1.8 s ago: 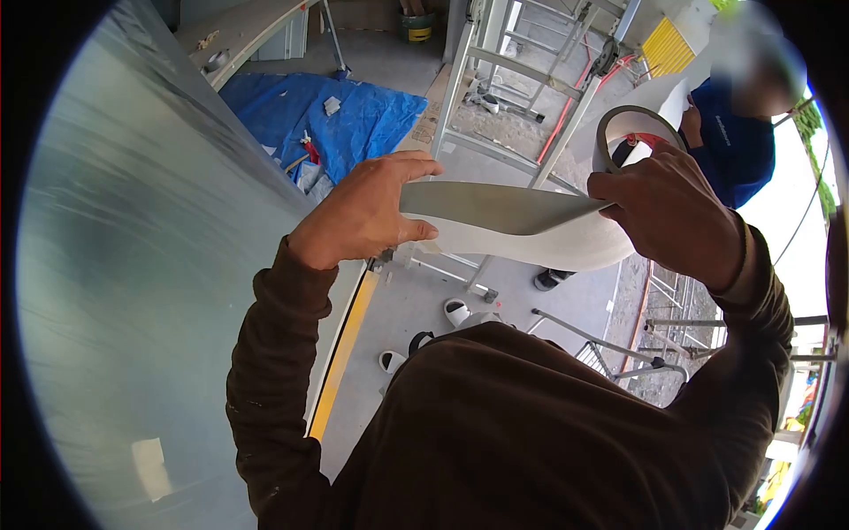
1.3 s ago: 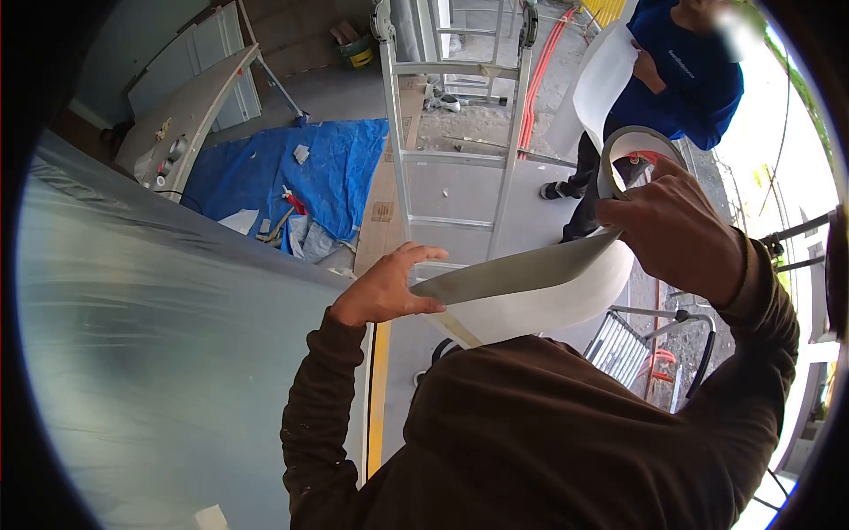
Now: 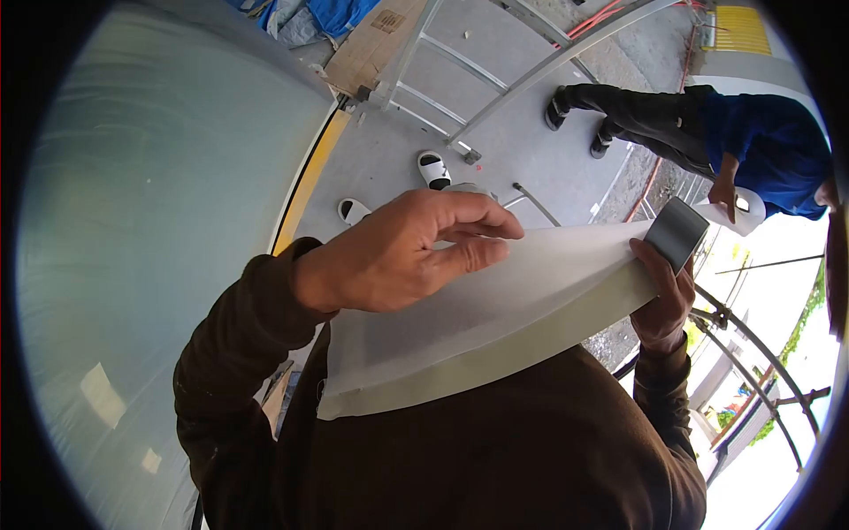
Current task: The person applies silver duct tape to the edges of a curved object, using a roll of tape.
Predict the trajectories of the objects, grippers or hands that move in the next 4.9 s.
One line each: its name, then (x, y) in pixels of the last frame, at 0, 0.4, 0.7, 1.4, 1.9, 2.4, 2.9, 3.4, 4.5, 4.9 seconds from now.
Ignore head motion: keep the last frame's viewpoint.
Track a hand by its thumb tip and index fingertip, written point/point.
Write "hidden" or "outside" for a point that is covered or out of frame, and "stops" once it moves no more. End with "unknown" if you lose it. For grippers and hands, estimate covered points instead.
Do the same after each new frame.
roll of silver duct tape: (675, 235) (673, 284) (673, 270) (686, 243) (698, 267) (806, 248) hidden hidden hidden hidden
long white paper strip: (557, 265) (631, 257) (641, 243) (539, 232) (567, 211) (721, 160) hidden hidden hidden hidden
left hand: (495, 265)/(504, 248) (554, 292)/(557, 265) (543, 325)/(540, 307) (578, 200)/(533, 223) (495, 178)/(491, 170) outside unknown
right hand: (629, 264)/(639, 238) (632, 300)/(646, 276) (629, 291)/(646, 264) (651, 263)/(652, 244) (680, 283)/(689, 264) (789, 266)/(816, 209) unknown

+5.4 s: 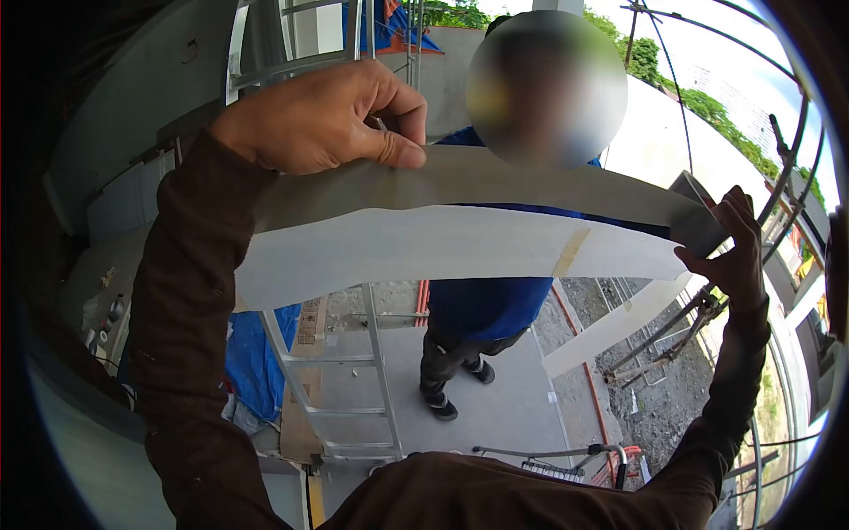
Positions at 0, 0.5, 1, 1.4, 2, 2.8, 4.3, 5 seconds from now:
roll of silver duct tape: (698, 216) (690, 232) (689, 257) (670, 255) (654, 247) (663, 250) (653, 254) (677, 266)
long white paper strip: (517, 244) (537, 264) (567, 277) (578, 279) (572, 280) (563, 275) (564, 273) (575, 264)
left hand: (424, 166)/(395, 157) (458, 203)/(461, 174) (414, 269)/(409, 236) (434, 279)/(427, 258) (426, 283)/(422, 258) (581, 256)/(571, 238) (587, 246)/(578, 234) (590, 233)/(585, 222)
right hand: (688, 249)/(715, 217) (690, 226)/(705, 236) (674, 262)/(684, 244) (648, 265)/(660, 255) (628, 258)/(641, 252) (631, 263)/(650, 261) (647, 279)/(660, 274) (666, 278)/(682, 252)

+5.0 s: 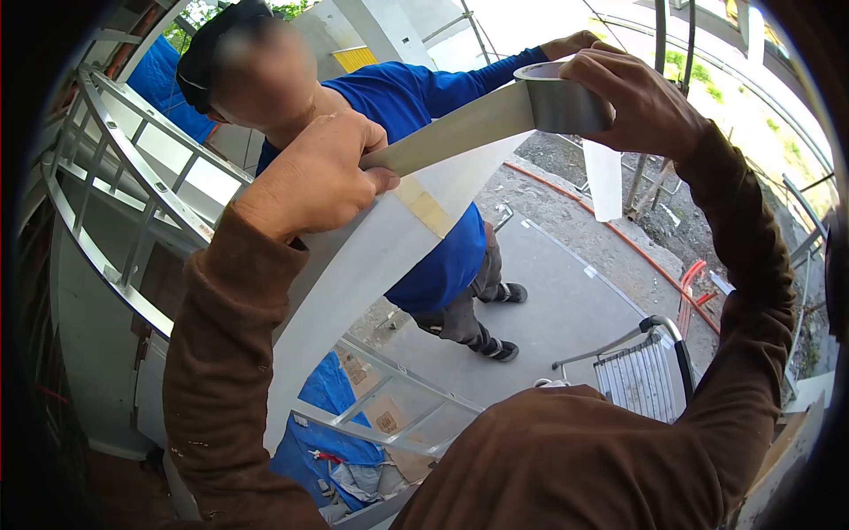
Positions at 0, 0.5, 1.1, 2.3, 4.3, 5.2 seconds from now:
roll of silver duct tape: (564, 99) (615, 90) (610, 59) (666, 105) hidden hidden
long white paper strip: (405, 225) (395, 220) (413, 207) (467, 211) (466, 218) hidden
left hand: (389, 177)/(379, 166) (363, 184)/(352, 176) (378, 180)/(363, 176) (522, 120)/(505, 128) (510, 131)/(489, 146) unknown
right hand: (565, 123)/(551, 78) (613, 124)/(594, 60) (597, 90)/(612, 65) (628, 96)/(649, 88) (731, 155)/(762, 168) unknown

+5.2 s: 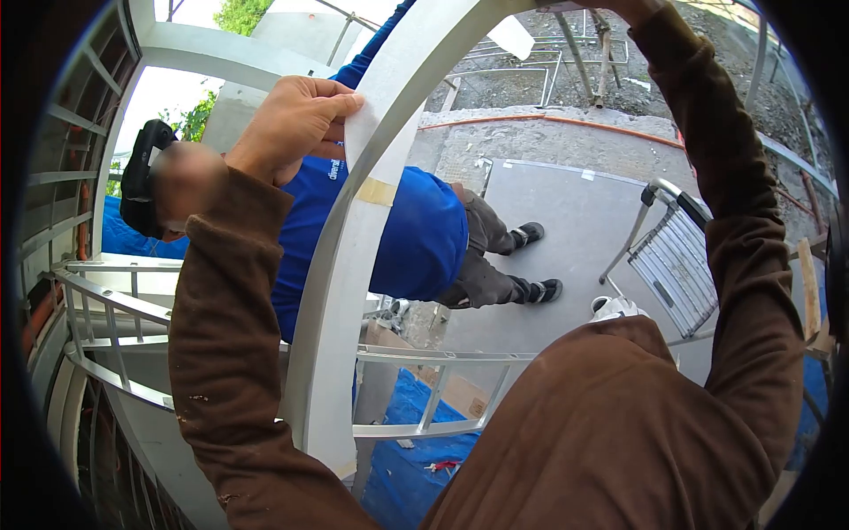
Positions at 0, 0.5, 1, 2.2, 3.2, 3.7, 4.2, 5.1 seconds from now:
roll of silver duct tape: hidden hidden (510, 17) (590, 24) (536, 30) (510, 31) (507, 47) (569, 69)
long white paper strip: hidden hidden (399, 205) (394, 210) (386, 168) (402, 198) (378, 200) (421, 228)

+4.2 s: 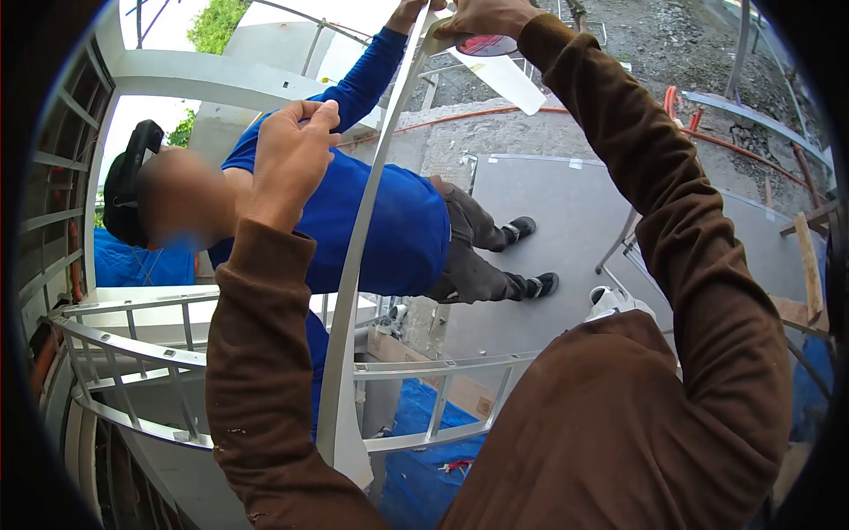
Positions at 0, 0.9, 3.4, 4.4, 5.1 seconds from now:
roll of silver duct tape: (486, 42) (550, 59) (581, 61) (611, 56) (618, 56)
long white paper strip: (367, 212) (414, 236) (368, 373) (481, 161) (495, 187)
left hand: (332, 107)/(336, 122) (491, 309)/(466, 280) (335, 464)/(328, 464) (327, 450)/(322, 448) (324, 439)/(319, 435)
right hand: (440, 29)/(460, 14) (540, 76)/(560, 71) (510, 90)/(509, 83) (593, 56)/(622, 59) (599, 53)/(630, 61)

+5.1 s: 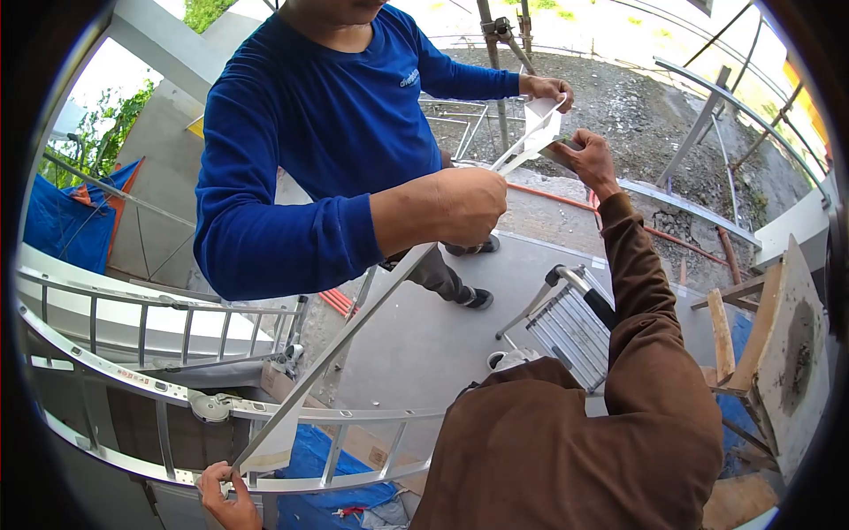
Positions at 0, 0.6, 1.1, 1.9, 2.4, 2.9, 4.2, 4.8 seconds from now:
roll of silver duct tape: (566, 150) (571, 152) (580, 143) (573, 135) (573, 168) (590, 165) (596, 172) (596, 181)
long white paper strip: (418, 254) (428, 248) (443, 236) (429, 237) (366, 246) (373, 234) (403, 202) (377, 215)
left hand: (232, 478)/(227, 474) (236, 468)/(229, 462) (237, 457)/(228, 449) (213, 438)/(210, 434) (179, 391)/(178, 389) (169, 376)/(165, 365) (136, 334)/(130, 320) (102, 326)/(97, 313)
right hand: (550, 144)/(576, 155) (558, 145)/(582, 154) (565, 138)/(586, 145) (560, 142)/(583, 144) (566, 197)/(577, 159) (586, 191)/(600, 162) (589, 191)/(599, 161) (600, 199)/(607, 177)

